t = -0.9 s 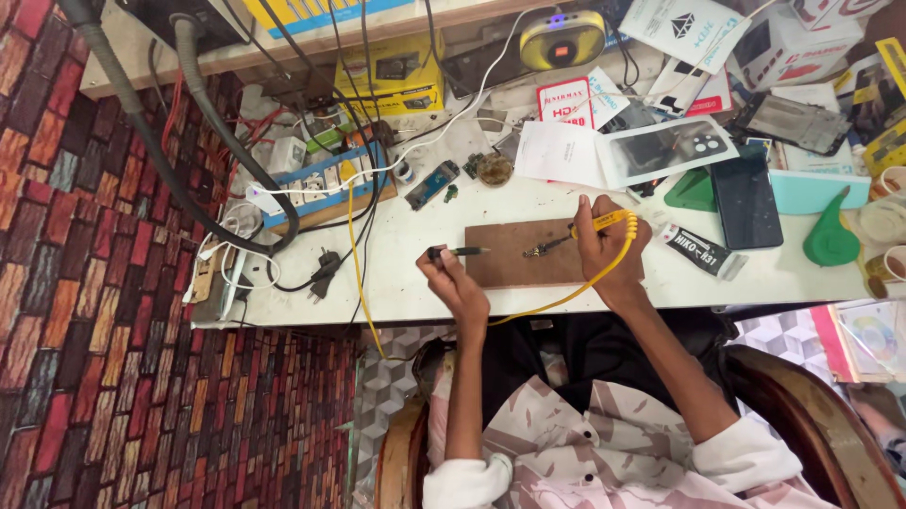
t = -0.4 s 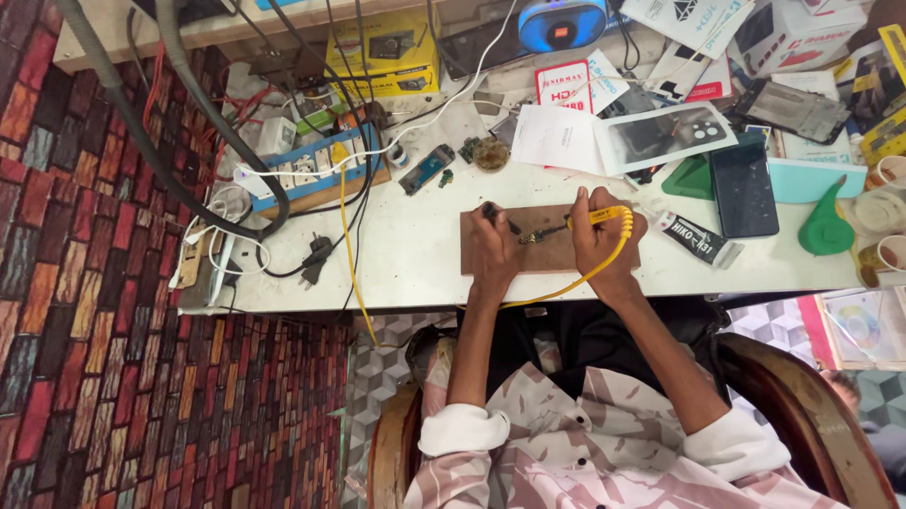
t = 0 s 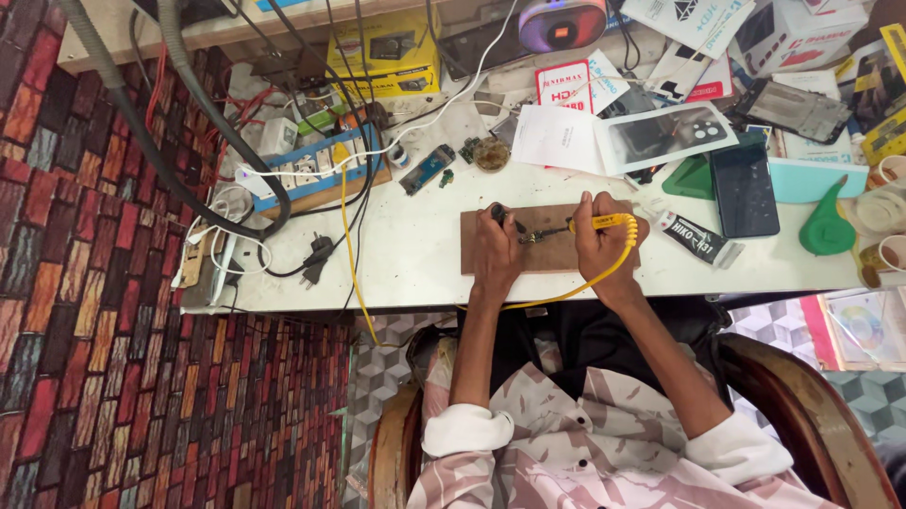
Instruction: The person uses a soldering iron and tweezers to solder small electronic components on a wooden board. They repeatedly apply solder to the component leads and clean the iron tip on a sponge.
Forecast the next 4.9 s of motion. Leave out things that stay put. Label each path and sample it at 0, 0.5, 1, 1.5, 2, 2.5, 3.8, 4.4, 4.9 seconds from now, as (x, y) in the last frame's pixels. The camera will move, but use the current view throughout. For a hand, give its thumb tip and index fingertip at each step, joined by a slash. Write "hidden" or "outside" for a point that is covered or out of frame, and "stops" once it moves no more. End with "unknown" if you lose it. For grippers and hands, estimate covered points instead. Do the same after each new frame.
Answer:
yellow soldering iron: (578, 225) (608, 209) (565, 151) (540, 170) (539, 166) (539, 161) (607, 231) stops
left hand: (512, 217)/(504, 213) (516, 216)/(505, 212) (513, 217)/(502, 212) (507, 220)/(498, 215) (506, 216)/(498, 212) (503, 208)/(498, 207) (491, 220)/(470, 209) (496, 220)/(490, 220) (502, 219)/(496, 216)
right hand: (581, 194)/(595, 229) (642, 198)/(624, 209) (584, 145)/(570, 146) (545, 172)/(541, 159) (537, 173)/(536, 156) (534, 168)/(533, 152) (643, 213)/(620, 229) (648, 211)/(622, 226) (652, 207)/(628, 221)

